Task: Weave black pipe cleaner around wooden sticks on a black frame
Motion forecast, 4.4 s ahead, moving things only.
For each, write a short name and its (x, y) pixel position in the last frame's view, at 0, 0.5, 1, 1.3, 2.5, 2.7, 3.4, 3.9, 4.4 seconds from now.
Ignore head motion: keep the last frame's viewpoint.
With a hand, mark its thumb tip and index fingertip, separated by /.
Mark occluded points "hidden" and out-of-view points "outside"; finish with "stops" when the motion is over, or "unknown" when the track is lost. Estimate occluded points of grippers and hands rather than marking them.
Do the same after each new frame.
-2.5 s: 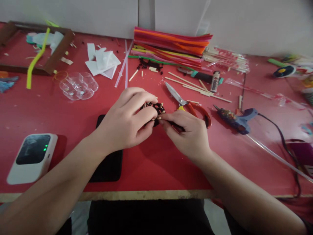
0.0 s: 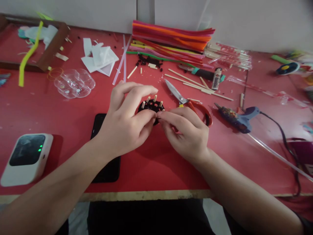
black pipe cleaner: (206, 116) (206, 118) (179, 129) (179, 126) (179, 131) (179, 133) (187, 134) (187, 135) (185, 140)
blue hot glue gun: (239, 120) (239, 120) (239, 120) (239, 120) (239, 120) (239, 120) (239, 120) (240, 122) (283, 138)
left hand: (150, 116)/(151, 117) (149, 115)/(152, 118) (152, 114)/(158, 116) (152, 115)/(161, 118) (149, 116)/(159, 119) (150, 118)/(159, 119) (151, 120)/(160, 119) (156, 132)/(143, 83) (151, 117)/(156, 95)
right hand: (167, 120)/(155, 116) (165, 120)/(153, 116) (165, 119)/(157, 109) (164, 119)/(162, 116) (164, 123)/(163, 123) (165, 123)/(163, 125) (243, 94)/(240, 88) (248, 123)/(239, 114) (257, 127)/(241, 134)

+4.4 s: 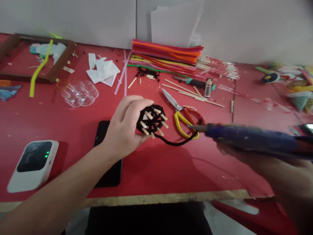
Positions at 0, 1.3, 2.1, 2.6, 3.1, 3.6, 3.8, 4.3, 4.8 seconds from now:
black pipe cleaner: (181, 144) (173, 146) (193, 132) (183, 161) (181, 157) (181, 155) (181, 155) (189, 135) (190, 141)
blue hot glue gun: (252, 139) (223, 165) (228, 170) (233, 173) (234, 172) (237, 172) (233, 170) (207, 120) (224, 123)
left hand: (150, 124)/(154, 105) (156, 127)/(160, 106) (154, 132)/(152, 108) (155, 134)/(153, 108) (156, 134)/(154, 108) (156, 132)/(154, 108) (156, 133)/(155, 109) (165, 138)/(147, 108) (165, 136)/(150, 105)
right hand: (239, 131)/(228, 137) (210, 157)/(203, 145) (212, 158)/(211, 154) (213, 162)/(211, 155) (218, 160)/(213, 153) (221, 160)/(215, 152) (220, 155)/(213, 150) (219, 126)/(209, 115) (248, 111)/(235, 102)

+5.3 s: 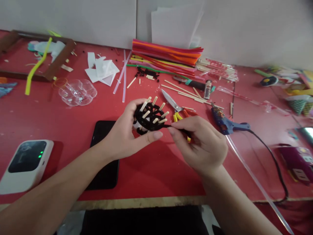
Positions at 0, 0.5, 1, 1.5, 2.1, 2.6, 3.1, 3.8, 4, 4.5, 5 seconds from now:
black round frame with wooden sticks: (149, 117) (151, 121) (158, 117) (162, 118) (166, 121) (165, 120) (161, 117) (150, 105) (150, 102) (151, 104) (149, 108)
black pipe cleaner: (183, 131) (182, 139) (179, 143) (179, 147) (180, 154) (182, 149) (178, 145) (163, 125) (164, 127) (167, 130) (173, 140)
left hand: (161, 134)/(150, 104) (160, 135)/(156, 108) (160, 132)/(153, 108) (154, 126)/(158, 104) (158, 133)/(159, 102) (161, 137)/(160, 112) (160, 133)/(157, 109) (153, 128)/(141, 92) (152, 129)/(140, 89) (155, 132)/(143, 92) (154, 130)/(144, 90)
right hand: (172, 126)/(171, 129) (167, 133)/(170, 137) (164, 135)/(166, 141) (164, 137)/(166, 144) (165, 141)/(168, 152) (166, 138)/(172, 145) (165, 136)/(166, 142) (167, 127)/(167, 134) (164, 132)/(165, 136) (163, 134)/(165, 133) (170, 132)/(165, 136)

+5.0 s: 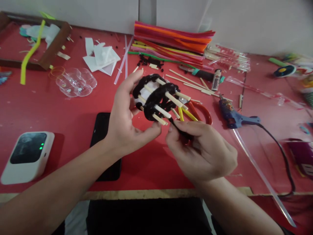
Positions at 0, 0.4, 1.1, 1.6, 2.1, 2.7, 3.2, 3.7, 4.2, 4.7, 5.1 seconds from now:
black round frame with wooden sticks: (156, 98) (154, 104) (154, 103) (152, 100) (153, 100) (155, 100) (153, 101) (158, 104) (157, 108) stops
left hand: (159, 123)/(150, 75) (168, 126)/(145, 93) (163, 121)/(144, 95) (161, 115)/(140, 94) (160, 116)/(141, 95) (162, 118)/(145, 96) (162, 121)/(152, 87) (161, 104)/(155, 102) unknown
right hand: (177, 124)/(172, 128) (174, 121)/(163, 130) (172, 120)/(164, 124) (168, 121)/(156, 117) (169, 117)/(160, 116) (168, 121)/(160, 119) (163, 128)/(158, 132) (164, 122)/(159, 122) (169, 122)/(163, 122) (166, 124)/(161, 124) (165, 124)/(160, 126)

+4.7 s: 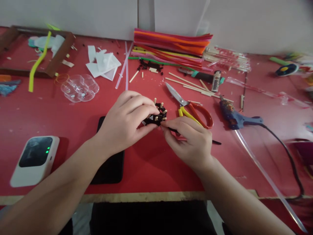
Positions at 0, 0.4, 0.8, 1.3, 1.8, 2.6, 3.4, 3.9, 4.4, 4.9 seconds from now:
black round frame with wooden sticks: (156, 114) (157, 113) (157, 111) (156, 111) (157, 111) (155, 110) (154, 117) (150, 114) (151, 115) (152, 113)
black pipe cleaner: (178, 133) (177, 134) (177, 134) (176, 133) (178, 132) (177, 134) (182, 133) (172, 129) (213, 147) (212, 150)
left hand: (156, 122)/(159, 116) (156, 123)/(158, 123) (154, 121)/(156, 125) (152, 121)/(154, 127) (153, 122)/(161, 122) (154, 118)/(168, 114) (152, 125)/(166, 109) (141, 120)/(155, 102) (135, 114)/(146, 98) (147, 120)/(157, 107)
right hand: (166, 126)/(161, 127) (165, 126)/(160, 128) (165, 126)/(159, 128) (166, 127)/(159, 128) (165, 126)/(161, 126) (165, 127)/(160, 126) (169, 126)/(168, 119) (160, 122)/(159, 117) (163, 120)/(159, 121) (164, 120)/(159, 118)

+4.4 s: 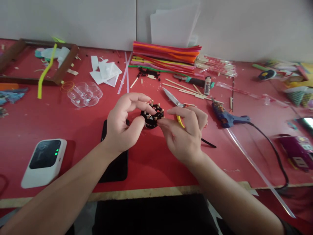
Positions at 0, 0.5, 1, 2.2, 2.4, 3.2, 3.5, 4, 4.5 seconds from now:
black round frame with wooden sticks: (152, 116) (153, 116) (153, 114) (152, 121) (152, 119) (158, 124) (158, 124) (158, 119) (159, 117)
black pipe cleaner: (206, 142) (206, 145) (172, 126) (174, 137) (176, 135) (208, 153) (208, 154) (208, 154) (171, 129)
left hand: (138, 116)/(148, 102) (148, 121)/(156, 109) (153, 121)/(153, 119) (164, 120)/(166, 116) (165, 122)/(162, 122) (162, 118)/(160, 118) (162, 116)/(160, 119) (155, 124)/(163, 120) (155, 125)/(161, 124)
right hand: (162, 121)/(159, 122) (164, 122)/(159, 120) (179, 116)/(175, 119) (161, 126)/(165, 125) (163, 127)/(164, 128) (163, 126)/(157, 127) (163, 126)/(157, 126) (166, 127)/(156, 126) (167, 129)/(160, 128)

